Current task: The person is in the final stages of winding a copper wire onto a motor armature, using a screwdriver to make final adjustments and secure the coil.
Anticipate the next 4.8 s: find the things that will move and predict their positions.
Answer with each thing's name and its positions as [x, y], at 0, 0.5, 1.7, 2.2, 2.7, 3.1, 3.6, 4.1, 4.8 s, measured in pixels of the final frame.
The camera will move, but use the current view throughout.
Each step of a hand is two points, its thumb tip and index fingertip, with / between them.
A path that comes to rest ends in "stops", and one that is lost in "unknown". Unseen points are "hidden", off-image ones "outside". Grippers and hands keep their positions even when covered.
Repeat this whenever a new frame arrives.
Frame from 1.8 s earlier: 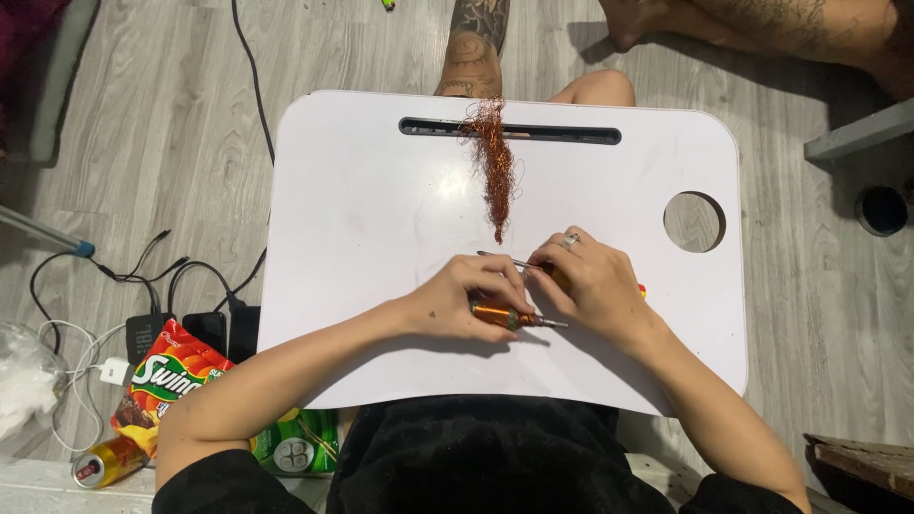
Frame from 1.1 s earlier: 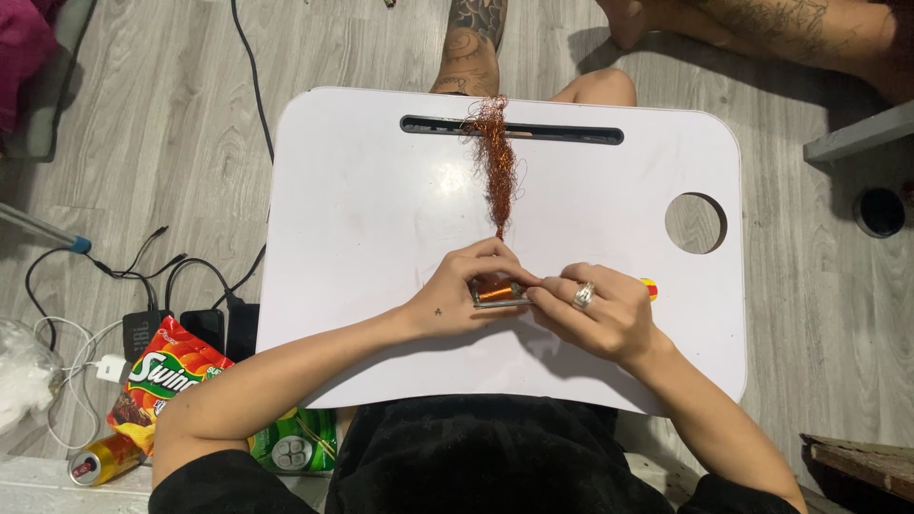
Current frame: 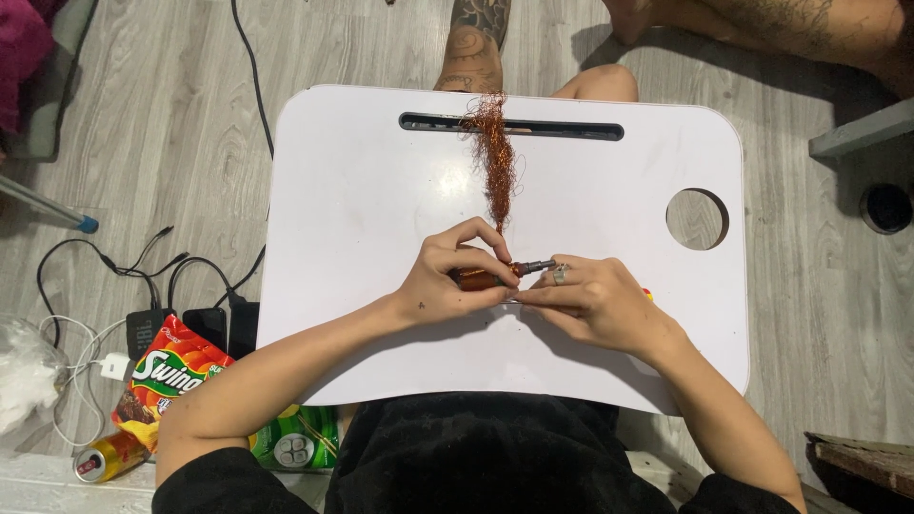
copper-wound motor armature: [491, 277] [512, 315] [487, 284] [505, 317] [494, 289] [476, 264] [480, 294] [506, 329] [468, 244]
yellow and red screwdriver: [577, 296] [577, 280] [579, 295] [569, 287] [571, 306] [559, 311] [570, 300] [588, 292] [563, 309]
left hand: [514, 289]/[515, 280] [520, 335]/[527, 338] [510, 308]/[512, 289] [524, 332]/[527, 313] [519, 299]/[525, 281] [503, 279]/[506, 266] [510, 311]/[509, 285] [521, 357]/[536, 301] [488, 257]/[483, 246]
right hand: [526, 302]/[522, 303] [542, 271]/[539, 265] [525, 296]/[525, 297] [536, 281]/[542, 282] [526, 316]/[531, 315] [525, 312]/[510, 311] [535, 298]/[544, 296] [550, 283]/[583, 293] [524, 315]/[524, 315]

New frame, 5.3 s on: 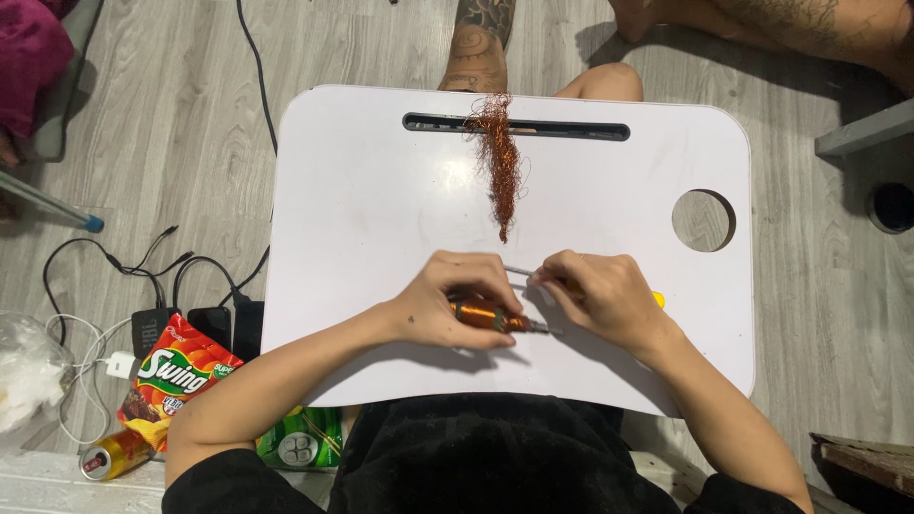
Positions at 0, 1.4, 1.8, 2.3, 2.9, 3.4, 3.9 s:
copper-wound motor armature: [486, 317] [507, 315] [495, 287] [486, 273] [476, 268] [479, 265] [483, 256]
yellow and red screwdriver: [574, 284] [573, 276] [567, 281] [556, 278] [550, 291] [554, 291] [547, 286]
left hand: [516, 343]/[519, 315] [522, 326]/[529, 308] [511, 300]/[518, 294] [507, 289]/[494, 276] [463, 277]/[484, 265] [463, 279]/[468, 245] [249, 308]/[226, 281]
right hand: [544, 278]/[543, 276] [536, 268]/[533, 260] [528, 268]/[526, 261] [526, 269]/[526, 261] [522, 286]/[517, 275] [517, 277]/[514, 277] [523, 269]/[523, 272]

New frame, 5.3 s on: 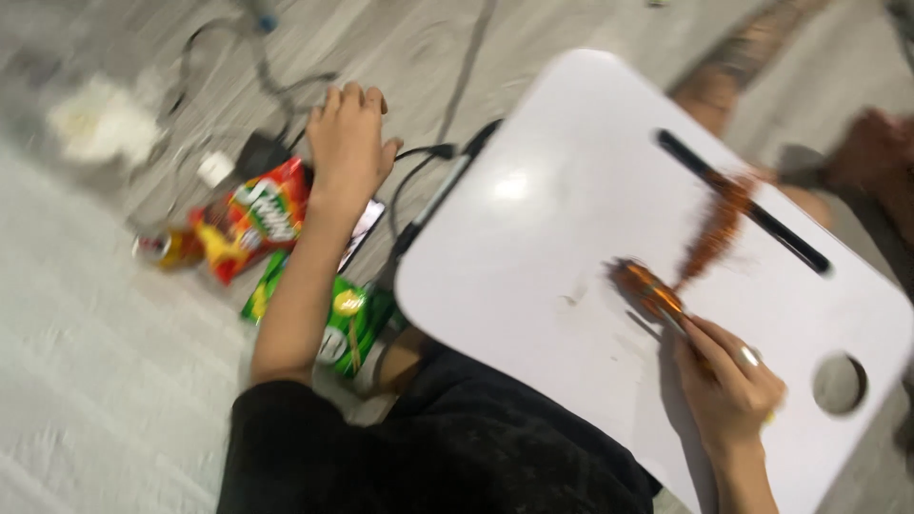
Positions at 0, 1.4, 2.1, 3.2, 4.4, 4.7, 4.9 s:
copper-wound motor armature: [651, 293] [716, 338] [719, 344] [706, 345] [707, 334] [716, 382] [706, 379]
yellow and red screwdriver: [707, 364] [771, 402] [767, 400] [786, 426] [735, 380] [743, 361] [778, 361]
left hand: [398, 142]/[378, 111] [712, 350]/[737, 339] [723, 368]/[749, 342] [704, 362]/[736, 340] [704, 360]/[749, 357] [706, 394]/[741, 407] [701, 389]/[725, 402]
right hand: [689, 323]/[686, 328] [733, 366]/[742, 371] [723, 376]/[712, 368] [739, 408]/[735, 384] [736, 407]/[754, 382] [753, 391]/[758, 373] [783, 392]/[789, 368]

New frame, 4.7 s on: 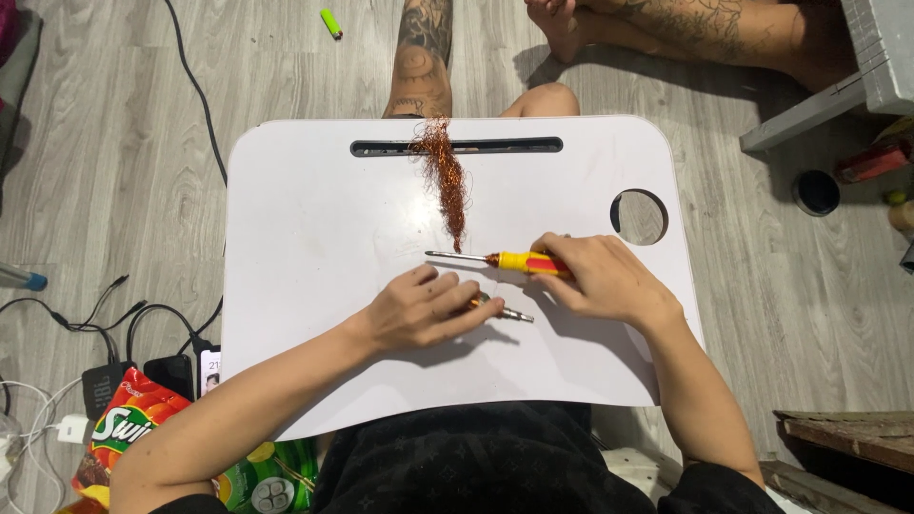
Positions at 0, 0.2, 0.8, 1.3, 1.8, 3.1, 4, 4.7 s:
copper-wound motor armature: [476, 303] [478, 304] [448, 261] [478, 316] [445, 261] [447, 282] [452, 343] [453, 325]
yellow and red screwdriver: [517, 263] [519, 248] [497, 318] [516, 262] [497, 319] [499, 349] [516, 259] [522, 259]
left hand: [479, 315]/[502, 306] [484, 312]/[499, 309] [468, 274]/[468, 236] [490, 332]/[502, 319] [465, 274]/[471, 238] [467, 302]/[468, 265] [467, 369]/[481, 339] [473, 346]/[479, 321]
right hand: [535, 278]/[538, 261] [537, 267]/[531, 247] [514, 328]/[504, 308] [534, 277]/[530, 254] [514, 333]/[504, 311] [517, 355]/[504, 343] [535, 275]/[526, 263] [539, 276]/[524, 273]

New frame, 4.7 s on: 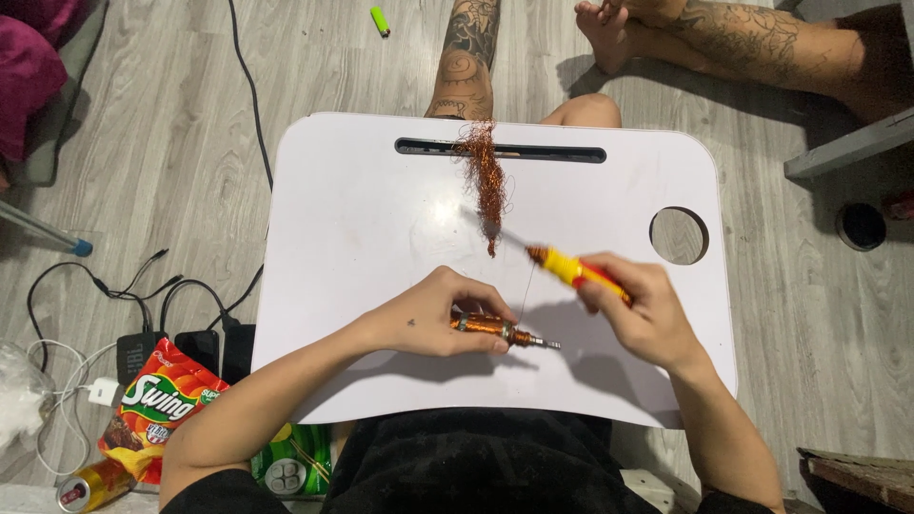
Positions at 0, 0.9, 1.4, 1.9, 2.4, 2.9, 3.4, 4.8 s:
copper-wound motor armature: [488, 327] [465, 302] [468, 309] [469, 297] [481, 312] [480, 357] [467, 310] [500, 335]
yellow and red screwdriver: [563, 267] [529, 298] [524, 318] [506, 368] [526, 367] [545, 278] [524, 322] [581, 241]
left hand: [508, 350]/[515, 326] [489, 315]/[505, 298] [498, 322]/[508, 304] [492, 306]/[501, 289] [501, 331]/[501, 311] [496, 383]/[502, 364] [489, 318]/[507, 304] [516, 349]/[536, 335]
right hand: [579, 286]/[564, 281] [552, 316]/[542, 313] [535, 332]/[531, 331] [523, 376]/[517, 369] [547, 380]/[524, 363] [563, 287]/[553, 294] [540, 331]/[536, 331] [603, 257]/[576, 251]

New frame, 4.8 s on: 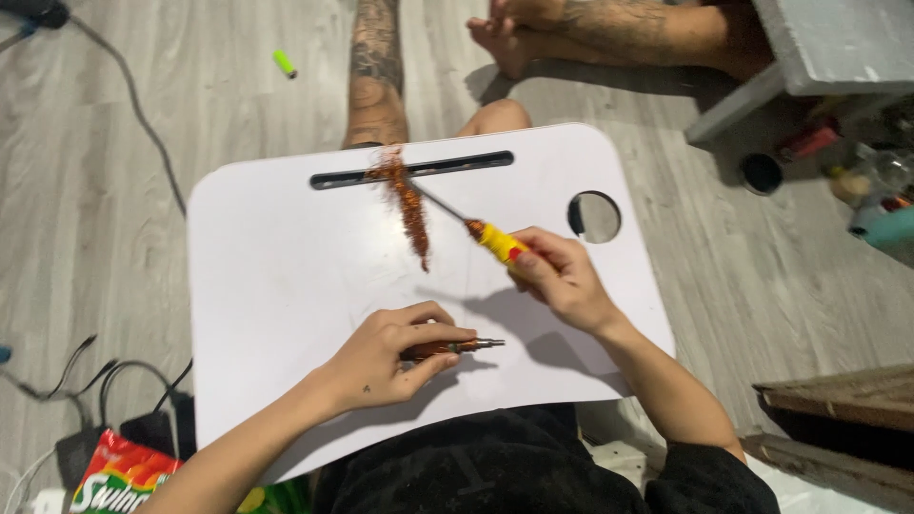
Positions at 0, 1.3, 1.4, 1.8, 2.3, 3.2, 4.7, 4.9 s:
copper-wound motor armature: [438, 348] [391, 331] [417, 355] [422, 322] [366, 251] [421, 330] [272, 215] [260, 214]
yellow and red screwdriver: [497, 243] [475, 262] [481, 250] [496, 272] [473, 330] [536, 282] [527, 255] [551, 259]
left hand: [455, 358]/[472, 340] [415, 343]/[439, 322] [439, 378]/[455, 351] [449, 328]/[456, 307] [371, 250]/[383, 222] [443, 345]/[458, 322] [286, 203]/[277, 177] [275, 202]/[266, 176]
right hand: [518, 254]/[495, 253] [494, 277]/[493, 258] [498, 264]/[492, 251] [512, 284]/[497, 275] [492, 330]/[478, 322] [551, 286]/[525, 277] [546, 273]/[549, 258] [563, 272]/[552, 267]

